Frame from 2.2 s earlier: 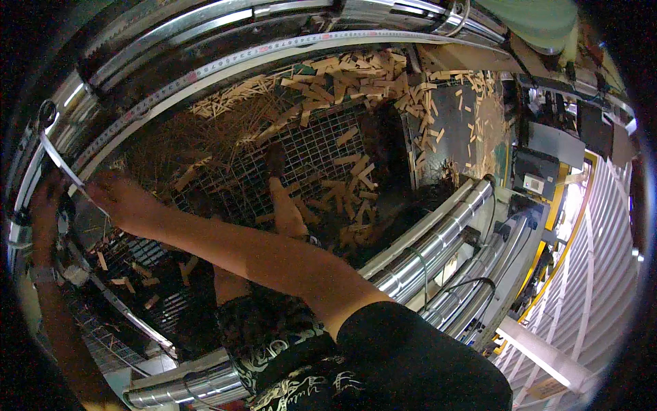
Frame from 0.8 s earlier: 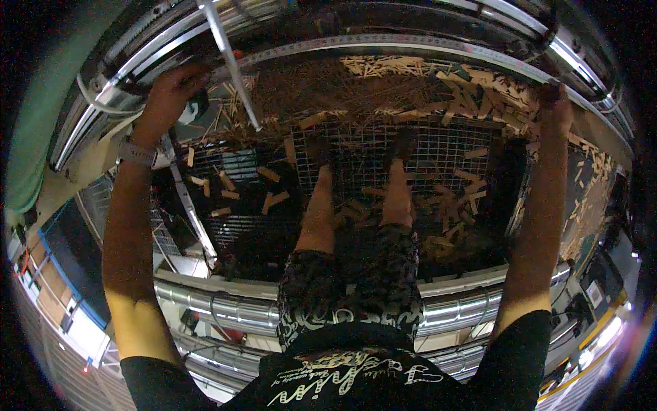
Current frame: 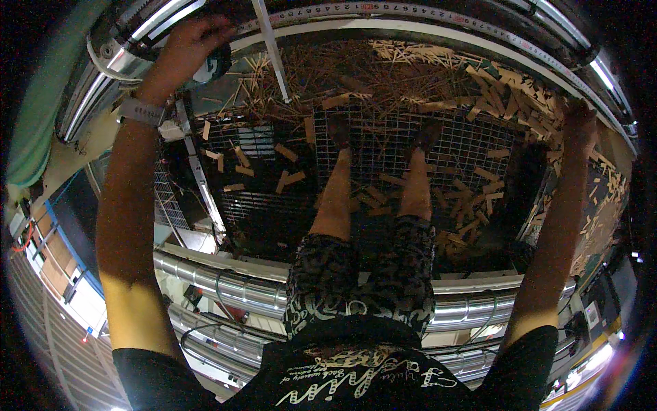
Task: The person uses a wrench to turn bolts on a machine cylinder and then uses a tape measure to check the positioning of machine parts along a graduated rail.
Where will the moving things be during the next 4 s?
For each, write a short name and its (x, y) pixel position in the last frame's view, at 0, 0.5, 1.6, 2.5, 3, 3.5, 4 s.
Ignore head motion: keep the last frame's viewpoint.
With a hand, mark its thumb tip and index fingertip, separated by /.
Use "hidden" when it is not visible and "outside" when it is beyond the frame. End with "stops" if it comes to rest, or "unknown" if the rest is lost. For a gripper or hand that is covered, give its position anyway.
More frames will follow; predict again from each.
large silver hex key: (271, 43) (271, 43) (271, 53) (264, 46) (251, 46) stops
right hand: (574, 117)/(579, 105) (508, 107)/(502, 106) (306, 55)/(277, 76) (266, 63)/(262, 89) (252, 64)/(256, 92) stops

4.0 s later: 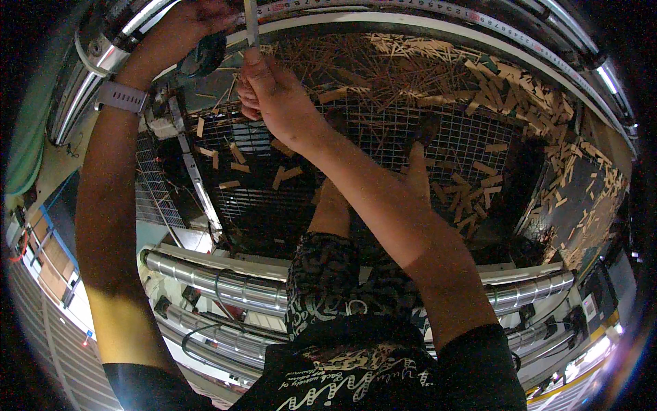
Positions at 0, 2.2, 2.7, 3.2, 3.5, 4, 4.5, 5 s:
green tape measure: (203, 55) (467, 222) (518, 187) (480, 212) (396, 227) (290, 171) (388, 196) (493, 229)
large silver hex key: (253, 35) (457, 152) (499, 180) (489, 198) (454, 191) (365, 143) (578, 190) hidden
left hand: (218, 24)/(222, 20) (495, 199)/(487, 203) (535, 174)/(523, 177) (503, 195)/(489, 199) (432, 211)/(414, 207) (305, 173)/(309, 160) (451, 182)/(448, 172) (569, 237)/(561, 244)
right hand: (248, 56)/(252, 88) (447, 169)/(442, 168) (491, 185)/(484, 193) (482, 204)/(472, 209) (441, 208)/(430, 207) (355, 195)/(354, 182) (580, 227)/(575, 202) unknown

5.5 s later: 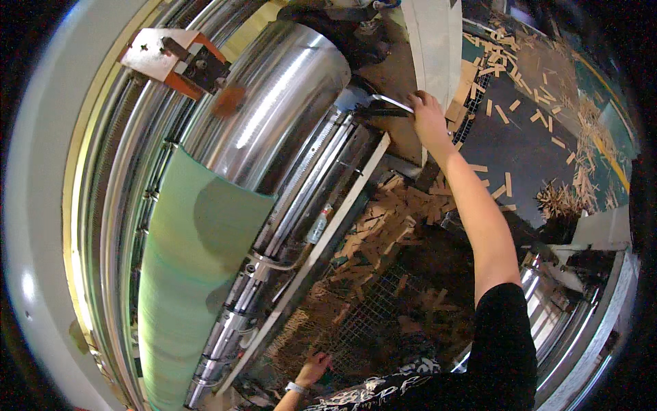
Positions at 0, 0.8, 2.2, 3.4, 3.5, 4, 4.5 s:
green tape measure: (322, 374) (358, 369) (345, 255) (368, 283) (388, 281) (426, 298) (436, 281)
large silver hex key: (394, 103) (430, 295) (363, 241) (369, 273) (383, 268) (407, 294) (419, 281)
black wrench: (388, 112) (388, 112) (377, 107) (389, 107) (401, 123) (408, 142) (402, 109)
grooved steel cylinder with collars: (255, 275) (255, 275) (255, 275) (255, 275) (255, 275) (255, 275) (279, 228)
left hand: (326, 358)/(327, 365) (362, 349)/(362, 353) (340, 220)/(356, 228) (356, 272)/(363, 277) (371, 258)/(378, 258) (406, 285)/(411, 283) (422, 272)/(420, 272)
right hand: (414, 112)/(413, 99) (428, 304)/(429, 308) (365, 137)/(374, 131) (381, 132)/(382, 136) (412, 139)/(407, 136) (391, 128)/(393, 130) (391, 102)/(393, 99)

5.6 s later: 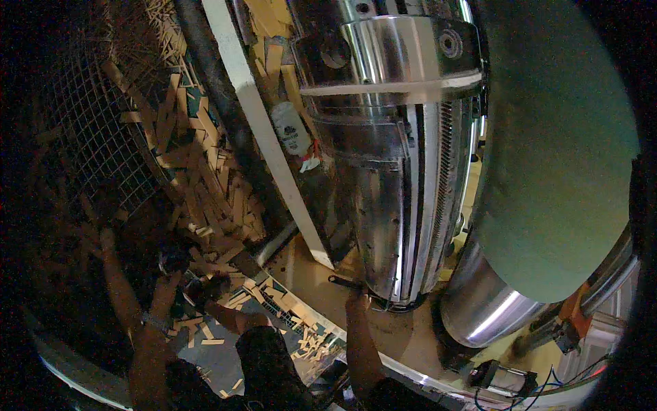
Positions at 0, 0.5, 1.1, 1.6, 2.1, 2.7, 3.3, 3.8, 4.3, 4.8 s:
green tape measure: (174, 263) (147, 278) (163, 285) (166, 296) (159, 296) (168, 303) (183, 307) (200, 309) (190, 299) (190, 287)
large silver hex key: (174, 274) (144, 276) (161, 284) (162, 285) (156, 280) (163, 285) (183, 287) (199, 292) (189, 282) (185, 262)
black wrench: (361, 290) (361, 287) (357, 305) (381, 335) (397, 337) (393, 338) (397, 338) (388, 340) (384, 338) (390, 323)
grooved steel cylinder with collars: (390, 67) (391, 66) (383, 66) (380, 55) (384, 54) (440, 73) (508, 148) (556, 233) (611, 226) (592, 109)
left hand: (174, 274)/(174, 272) (147, 269)/(153, 271) (160, 275)/(165, 273) (164, 272)/(177, 282) (158, 267)/(167, 275) (164, 272)/(173, 283) (189, 284)/(193, 287) (204, 283)/(205, 293) (188, 277)/(192, 288) (200, 272)/(190, 267)
right hand: (367, 285)/(362, 283) (358, 277)/(351, 275) (346, 298)/(343, 303) (379, 337)/(372, 348) (391, 345)/(397, 354) (389, 349)/(394, 356) (392, 349)/(396, 357) (386, 346)/(382, 353) (372, 328)/(368, 334) (371, 312)/(364, 320)

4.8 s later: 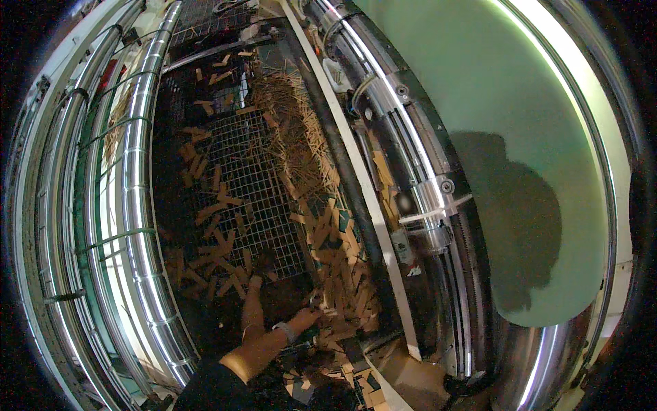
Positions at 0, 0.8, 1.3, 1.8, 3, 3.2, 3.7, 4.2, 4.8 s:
green tape measure: (311, 325) (294, 331) (287, 348) (279, 346) (283, 346) (284, 347) (286, 342) (304, 352) (294, 349)
large silver hex key: (315, 308) (296, 322) hidden hidden (286, 336) (287, 336) (289, 332) (309, 341) (302, 336)
black wrench: (452, 399) (453, 410) outside (447, 408) (444, 410) outside (447, 408) (446, 405) (443, 405)
left hand: (324, 316)/(316, 314) (302, 316)/(302, 318) (293, 335)/(294, 340) (285, 335)/(286, 342) (290, 330)/(292, 337) (292, 330)/(294, 335) (297, 331)/(296, 335) (311, 340)/(309, 347) (303, 336)/(300, 341)
right hand: (438, 387)/(430, 392) outside outside outside outside outside outside stops

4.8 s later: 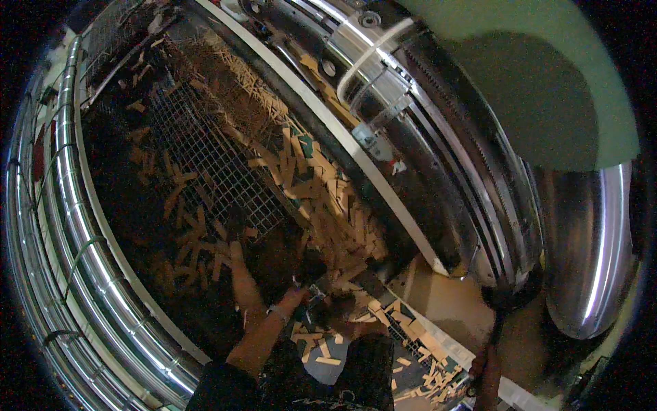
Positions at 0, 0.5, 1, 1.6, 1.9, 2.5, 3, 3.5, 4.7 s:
green tape measure: (301, 306) (296, 297) (258, 302) (254, 284) (265, 292) (282, 350) (257, 336) (215, 318) (158, 222)
large silver hex key: (305, 289) (298, 285) (258, 292) (259, 274) (272, 274) (305, 339) (280, 329) (232, 290) (162, 207)
black wrench: (491, 340) (418, 358) (311, 101) (320, 86) (320, 86) (320, 86) (320, 86) (320, 86) hidden
small silver hex key: (466, 272) (466, 272) (466, 272) (466, 272) (466, 272) (476, 257) (379, 308) (238, 293) (222, 62)
left hand: (305, 288)/(306, 295) (298, 283)/(300, 290) (263, 284)/(268, 289) (254, 251)/(261, 251) (270, 262)/(280, 265) (303, 312)/(314, 327) (267, 296)/(285, 315) (229, 267)/(250, 280) (161, 199)/(168, 208)
right hand: (492, 347)/(482, 354) (418, 369)/(413, 375) (332, 123)/(334, 130) (294, 221)/(295, 222) (282, 295)/(284, 290) (465, 247)/(450, 243) (369, 295)/(363, 292) (264, 300)/(267, 294) (231, 79)/(232, 84)

